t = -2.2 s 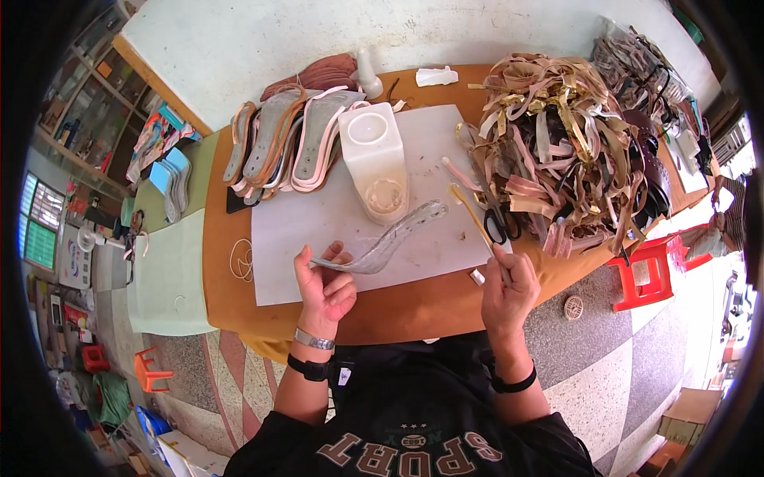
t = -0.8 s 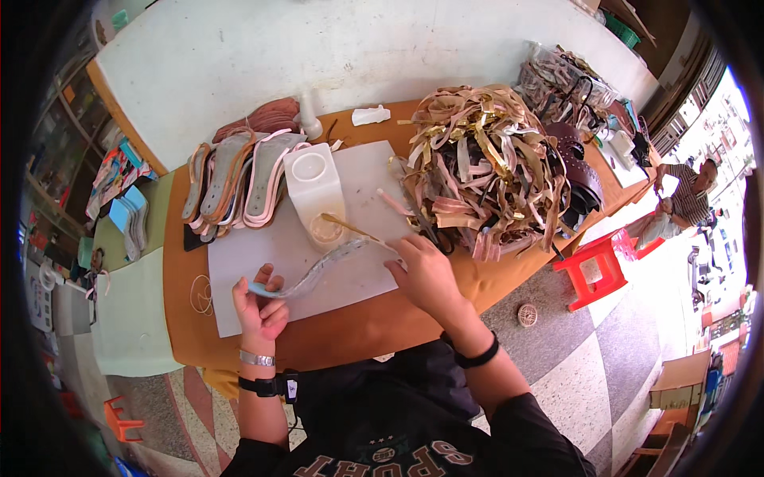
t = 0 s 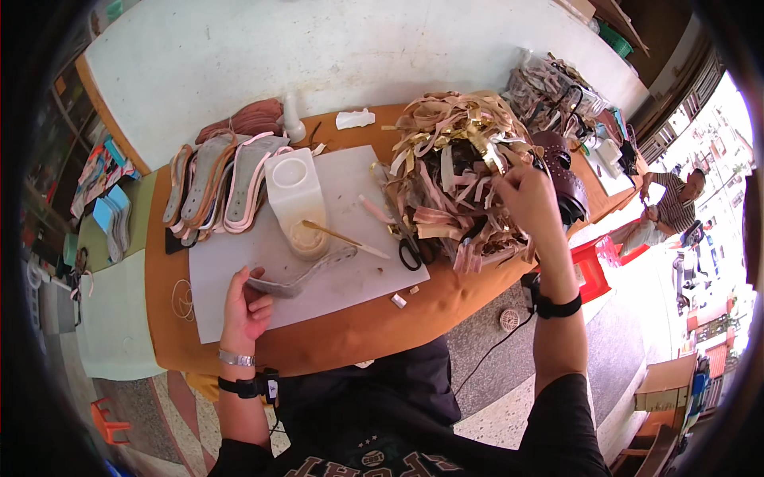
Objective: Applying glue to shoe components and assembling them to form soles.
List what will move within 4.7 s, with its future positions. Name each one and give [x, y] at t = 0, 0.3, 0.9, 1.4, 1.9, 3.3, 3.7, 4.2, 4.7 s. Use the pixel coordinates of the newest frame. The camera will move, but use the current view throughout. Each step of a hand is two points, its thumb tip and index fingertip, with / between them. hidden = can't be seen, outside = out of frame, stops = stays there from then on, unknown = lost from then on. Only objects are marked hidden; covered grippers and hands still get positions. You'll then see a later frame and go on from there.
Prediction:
brown edging strip: [526, 205] [515, 143] [536, 189] [388, 288] [338, 333] [348, 333] [337, 358] [337, 348] [334, 335]
left hand: [241, 267]/[258, 273] [243, 262]/[257, 270] [237, 265]/[249, 264] [236, 274]/[226, 261] [331, 335]/[328, 330] [300, 354]/[295, 349] [332, 330]/[327, 304] [320, 324]/[315, 318] [309, 312]/[304, 311]
right hand: [497, 182]/[505, 187] [521, 106]/[524, 124] [586, 116]/[569, 113] [413, 301]/[401, 287] [346, 337]/[345, 334] [402, 289]/[405, 287] [338, 321]/[338, 314] [326, 328]/[329, 323] [321, 315]/[324, 314]

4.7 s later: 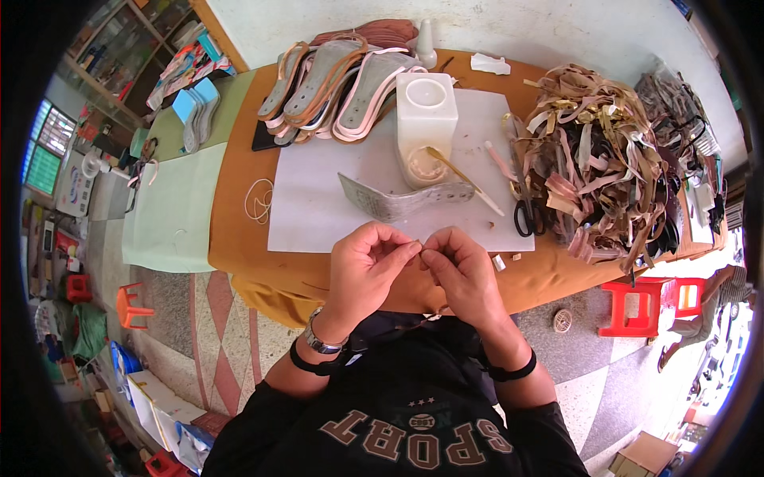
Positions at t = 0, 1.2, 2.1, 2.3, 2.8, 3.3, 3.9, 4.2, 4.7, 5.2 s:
curved grey insole: [402, 204] [383, 208] [379, 213] stops
brown edging strip: [430, 280] [465, 260] [463, 260] [462, 260] [464, 258] [467, 256] [473, 250] [473, 248] [473, 258] [476, 268]
left hand: [411, 247]/[406, 245] [368, 214]/[371, 186] [386, 223]/[378, 203] [386, 223]/[379, 203] [388, 214]/[387, 207] stops
right hand: [423, 255]/[426, 254] [414, 190]/[409, 181] [411, 209]/[404, 205] [411, 208]/[404, 204] [410, 207]/[404, 202] [416, 201]/[415, 195] [421, 198]/[420, 192] [420, 197]/[418, 194] stops

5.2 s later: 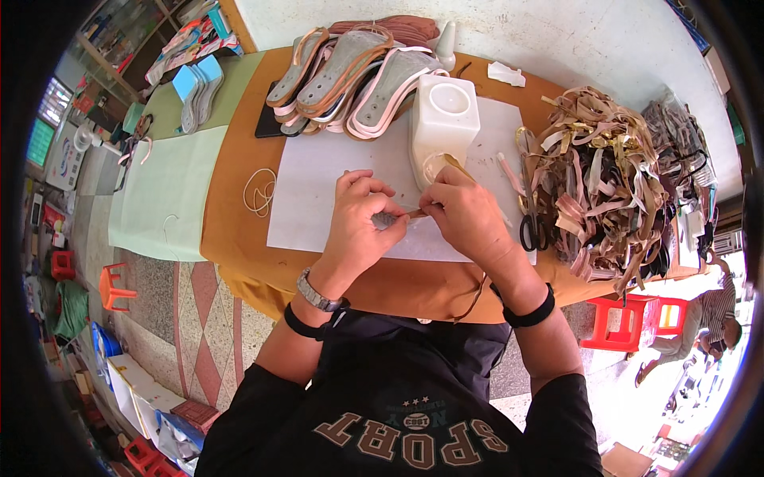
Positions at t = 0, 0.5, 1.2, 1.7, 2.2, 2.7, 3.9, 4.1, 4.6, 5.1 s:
curved grey insole: [387, 221] [387, 219] [390, 220] [395, 221] [409, 222] [418, 247] [419, 265] [416, 269] [385, 295] [364, 322]
brown edging strip: [482, 280] [483, 278] [485, 275] [482, 278] [482, 292] [451, 252] [447, 272] [438, 274] [403, 305] [383, 331]
left hand: [399, 220]/[395, 215] [398, 218]/[395, 213] [400, 218]/[397, 213] [408, 220]/[405, 215] [414, 226]/[410, 221] [409, 257]/[405, 254] [409, 282]/[404, 277] [407, 287]/[406, 280] [376, 312]/[373, 310] [353, 337]/[345, 338]
right hand: [432, 205]/[430, 206] [432, 210]/[430, 208] [432, 216]/[430, 216] [428, 218]/[429, 217] [440, 219]/[444, 209] [461, 258]/[461, 246] [462, 275]/[463, 268] [461, 280]/[456, 273] [442, 310]/[431, 305] [411, 340]/[396, 329]

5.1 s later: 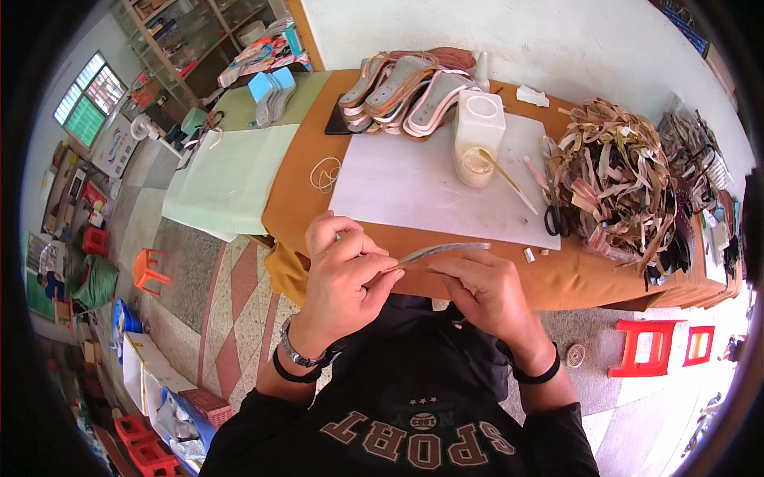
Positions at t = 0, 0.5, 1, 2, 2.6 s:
curved grey insole: [408, 258] [388, 273] [372, 279] [373, 278] [373, 266]
brown edging strip: [424, 268] [400, 276] [383, 284] [391, 279] [392, 267]
left hand: [396, 273]/[390, 269] [376, 286]/[364, 284] [363, 289]/[354, 288] [366, 292]/[354, 294] [366, 283]/[358, 277]
right hand: [447, 284]/[435, 268] [429, 276]/[416, 268] [405, 275]/[395, 274] [416, 274]/[404, 268] [422, 279]/[418, 262]

